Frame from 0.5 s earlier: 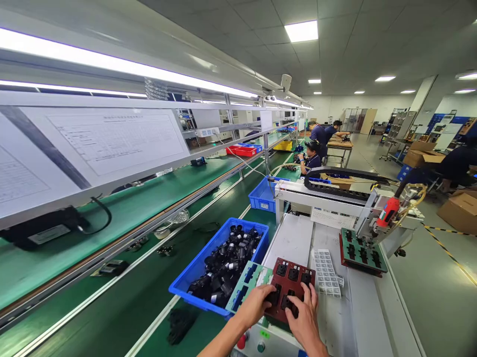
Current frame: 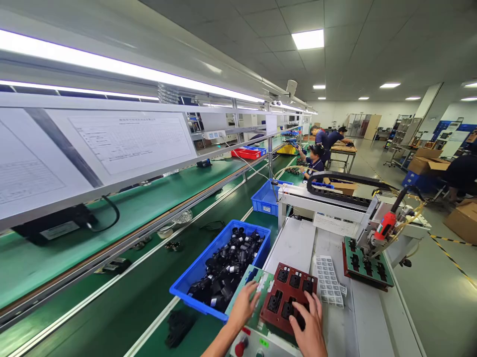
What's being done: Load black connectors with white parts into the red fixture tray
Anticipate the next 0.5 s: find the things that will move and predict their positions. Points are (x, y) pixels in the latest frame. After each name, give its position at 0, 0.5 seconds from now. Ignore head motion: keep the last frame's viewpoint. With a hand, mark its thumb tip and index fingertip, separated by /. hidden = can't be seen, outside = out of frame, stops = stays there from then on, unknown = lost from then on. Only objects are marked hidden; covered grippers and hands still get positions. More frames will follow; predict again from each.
green slotted cover plate: (252, 292) (249, 268)
left hand: (259, 295)/(261, 286) (236, 275)/(236, 276)
right hand: (296, 314)/(294, 304) (309, 312)/(307, 309)

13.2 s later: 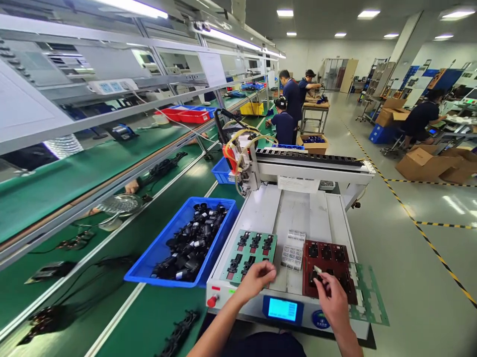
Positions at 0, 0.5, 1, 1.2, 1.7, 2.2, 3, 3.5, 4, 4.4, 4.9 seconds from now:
black cylindrical connector: (314, 277) (312, 278) (304, 291) (301, 291) (287, 304) (283, 291) (279, 294) (266, 281) hidden hidden hidden
small white label: (317, 270) (316, 266) (316, 262) (315, 263) (301, 270) (282, 305) (277, 308) (265, 290) hidden hidden hidden
left hand: (276, 272)/(275, 274) (232, 304)/(228, 307) unknown
right hand: (318, 281)/(318, 274) (313, 284)/(318, 271) (311, 277)/(318, 267) (311, 275)/(316, 266) (304, 285)/(304, 278) (287, 295)/(291, 308) (282, 301)/(288, 316) (267, 292)/(280, 269) (299, 295)/(300, 291) (297, 290)/(298, 286) (300, 258)/(299, 257)

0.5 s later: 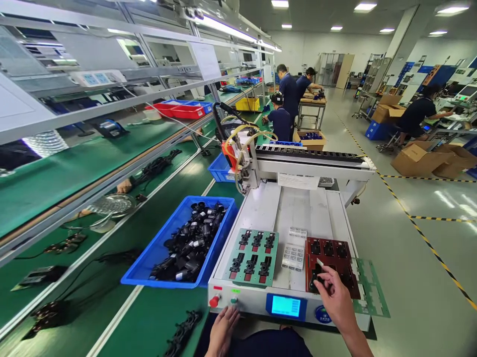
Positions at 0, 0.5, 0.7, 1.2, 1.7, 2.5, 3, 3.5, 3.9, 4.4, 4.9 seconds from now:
black cylindrical connector: (316, 275) (308, 288) (306, 288) (293, 302) (288, 290) (285, 292) (271, 278) hidden hidden hidden hidden
small white label: (320, 263) (320, 259) (319, 260) (307, 268) (289, 304) (284, 307) (270, 289) hidden hidden hidden hidden
right hand: (317, 281)/(321, 268) (316, 275)/(322, 264) (316, 273)/(320, 263) (310, 284)/(310, 276) (293, 294)/(298, 306) (289, 301)/(295, 314) (271, 291)/(284, 267) (302, 292)/(304, 288) (301, 287)/(302, 283) (303, 255)/(302, 255) (304, 253)/(302, 255)

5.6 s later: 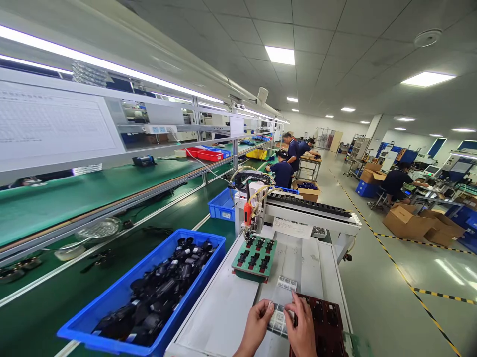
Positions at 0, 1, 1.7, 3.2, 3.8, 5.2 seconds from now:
black cylindrical connector: (321, 350) (321, 350) (324, 352) (290, 345) (287, 349) (287, 353)
left hand: (275, 302)/(273, 315) (271, 329)/(270, 306) outside outside/(287, 334) outside/(284, 338) outside/(283, 344)
right hand: (287, 311)/(291, 292) (326, 356)/(332, 333) (328, 344)/(343, 322) (307, 350)/(327, 314) outside/(325, 321) outside/(327, 319)

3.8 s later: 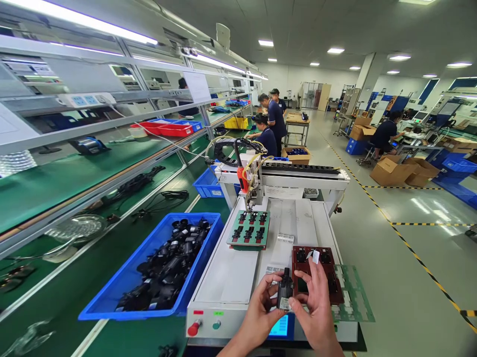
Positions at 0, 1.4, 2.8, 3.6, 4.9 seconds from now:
black cylindrical connector: (285, 291) (284, 294) (279, 310) (266, 296) (261, 301)
black cylindrical connector: (332, 285) hidden (299, 298) (279, 290) (274, 292)
small white label: (284, 303) (285, 307) (275, 332) hidden hidden
small white label: (315, 257) (317, 256) (330, 247) (296, 260) hidden
left hand: (289, 308)/(281, 284) (289, 312)/(280, 288) (291, 321)/(290, 305) (283, 306)/(279, 277) (274, 306)/(273, 281)
right hand: (297, 295)/(316, 265) (298, 295)/(317, 264) (311, 271)/(331, 252) (287, 287)/(299, 264) (273, 297)/(287, 265)

